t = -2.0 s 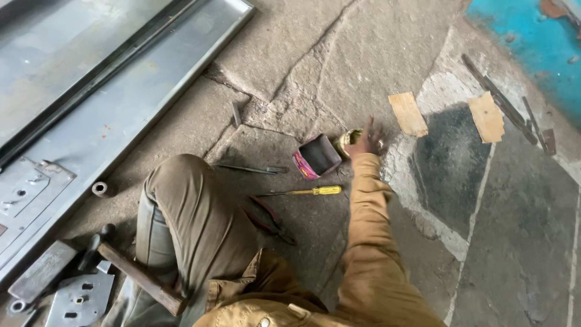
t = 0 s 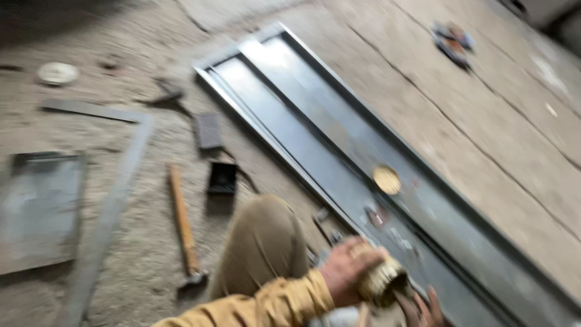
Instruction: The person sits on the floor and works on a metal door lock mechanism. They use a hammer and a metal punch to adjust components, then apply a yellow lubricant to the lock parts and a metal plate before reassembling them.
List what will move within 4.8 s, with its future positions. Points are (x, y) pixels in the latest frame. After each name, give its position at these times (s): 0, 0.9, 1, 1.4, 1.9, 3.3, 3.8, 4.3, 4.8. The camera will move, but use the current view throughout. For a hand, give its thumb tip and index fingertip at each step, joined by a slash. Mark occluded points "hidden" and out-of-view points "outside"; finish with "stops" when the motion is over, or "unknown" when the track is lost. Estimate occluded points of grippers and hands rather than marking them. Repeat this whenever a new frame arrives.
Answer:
open jar of yellow grease: (379, 277) (387, 234) (392, 209) (372, 201) (376, 204) (383, 225) (378, 211) stops
left hand: (371, 292)/(384, 259) (379, 249)/(394, 210) (387, 228)/(395, 188) (369, 224)/(368, 180) (375, 222)/(373, 181) (371, 236)/(395, 205) (374, 227)/(378, 188) stops
right hand: (406, 324)/(401, 290) (412, 301)/(422, 274) (404, 290)/(403, 265) (406, 266)/(414, 279) (394, 247)/(407, 263) (388, 249)/(385, 231) (418, 257)/(413, 242) (405, 237)/(404, 230) (412, 263)/(404, 243)

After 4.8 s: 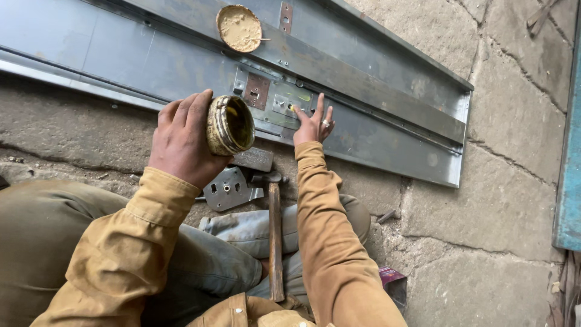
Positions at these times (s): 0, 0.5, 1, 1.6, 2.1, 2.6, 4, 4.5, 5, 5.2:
open jar of yellow grease: (227, 125) (228, 129) (230, 128) (232, 134) (227, 134) (229, 135) stops
left hand: (232, 151)/(207, 89) (232, 156)/(208, 93) (234, 156)/(209, 92) (237, 160)/(212, 97) (231, 162)/(208, 98) (233, 162)/(209, 99) stops
right hand: (305, 129)/(293, 110) (300, 123)/(290, 117) (299, 121)/(307, 101) (294, 106)/(321, 97) (301, 114)/(288, 107) (313, 124)/(287, 113) (285, 136)/(296, 115) (298, 117)/(290, 108) (314, 128)/(289, 114) (312, 126)/(285, 112)

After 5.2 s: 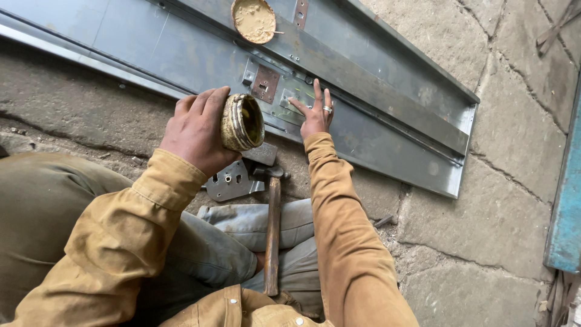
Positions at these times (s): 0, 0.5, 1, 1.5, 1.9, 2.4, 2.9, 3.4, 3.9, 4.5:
open jar of yellow grease: (240, 123) (238, 121) (241, 118) (245, 110) (249, 111) (249, 114) (243, 122) (239, 123) (242, 123) (249, 162)
left hand: (238, 151)/(224, 86) (240, 150)/(226, 88) (242, 150)/(228, 89) (241, 149)/(226, 87) (240, 150)/(227, 89) (242, 150)/(229, 87) (239, 151)/(227, 87) (238, 151)/(226, 89) (240, 153)/(229, 91) (246, 162)/(249, 98)
right hand: (314, 122)/(289, 105) (314, 118)/(286, 106) (319, 96)/(292, 97) (320, 95)/(286, 98) (336, 102)/(308, 109) (319, 127)/(302, 108) (317, 132)/(297, 112) (314, 131)/(299, 117) (317, 129)/(305, 108) (313, 140)/(304, 125)

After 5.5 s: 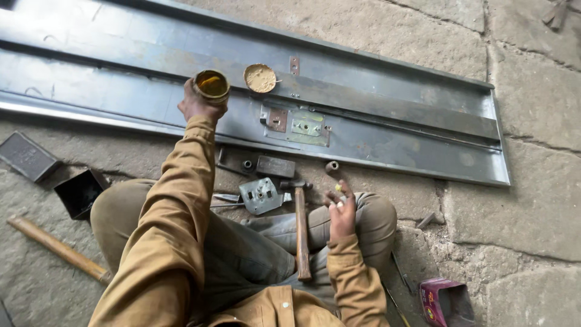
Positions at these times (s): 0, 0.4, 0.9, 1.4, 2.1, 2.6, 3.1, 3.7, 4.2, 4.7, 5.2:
open jar of yellow grease: (210, 91) (206, 103) (211, 106) stops
steel lock plate with slots: (261, 195) (261, 195) (270, 207) (300, 202) (278, 186) (293, 190) (291, 189) (287, 189) (284, 192) (283, 187) (284, 186)
left hand: (227, 101)/(190, 82) (212, 123)/(198, 107) (252, 205)/(248, 189) (271, 194)/(279, 191) (267, 188)/(275, 194) (297, 207)/(292, 188) (298, 210)/(294, 195) (281, 195)/(288, 190) (279, 195)/(288, 191) (277, 192)/(286, 188) (276, 191)/(279, 193)
right hand: (331, 207)/(342, 185) (324, 203)/(332, 183) (331, 212)/(338, 184) (324, 240)/(312, 218) (320, 220)/(299, 211) (315, 203)/(300, 189) (308, 199)/(291, 187) (330, 199)/(304, 187) (315, 196)/(303, 197) (326, 203)/(300, 195) (313, 205)/(285, 192)

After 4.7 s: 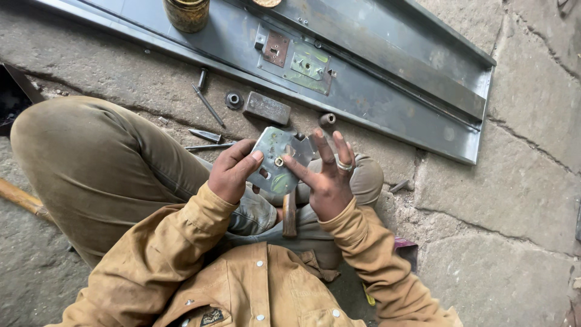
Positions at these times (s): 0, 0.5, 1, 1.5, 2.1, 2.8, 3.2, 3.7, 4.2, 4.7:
left hand: (258, 153)/(269, 148) (258, 152)/(260, 153) (251, 150)/(259, 154) (242, 140)/(250, 143) (105, 15)/(103, 21) outside (162, 79)/(161, 74) (206, 107)/(212, 102) (201, 111)/(211, 107) (199, 132)/(208, 128)
right hand: (312, 174)/(285, 161) (297, 174)/(268, 155) (303, 168)/(281, 154) (289, 188)/(272, 173) (288, 134)/(281, 102) (207, 1)/outside (264, 139)/(243, 116) (255, 172)/(223, 136) (317, 167)/(258, 156) (286, 163)/(254, 120)

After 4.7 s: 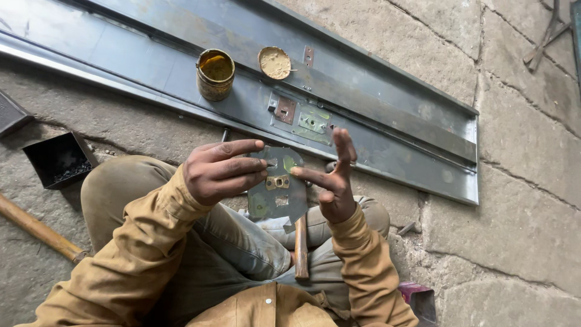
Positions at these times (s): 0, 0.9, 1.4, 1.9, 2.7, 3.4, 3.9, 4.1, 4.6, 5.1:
steel lock plate with slots: (277, 183) (307, 168) (312, 114) (316, 118) (291, 109) stops
long thin steel rod: (95, 65) (95, 65) (95, 65) (95, 65) (70, 67) (102, 87) (90, 84) (107, 86) (131, 91) (133, 90)
left hand: (255, 176)/(263, 172) (249, 179)/(259, 177) (282, 122)/(277, 125) (300, 129)/(302, 134) (188, 104)/(181, 95) (199, 88)/(201, 91) (223, 115)/(223, 118) (235, 117)/(235, 120) (248, 125)/(252, 122) (248, 139)/(244, 133)
right hand: (325, 197)/(292, 165) (310, 191)/(282, 161) (356, 153)/(361, 143) (349, 150)/(351, 140) (301, 144)/(303, 119) (246, 60)/(235, 48) (287, 116)/(279, 92) (263, 95)/(243, 72) (226, 69)/(220, 70) (338, 151)/(358, 132)

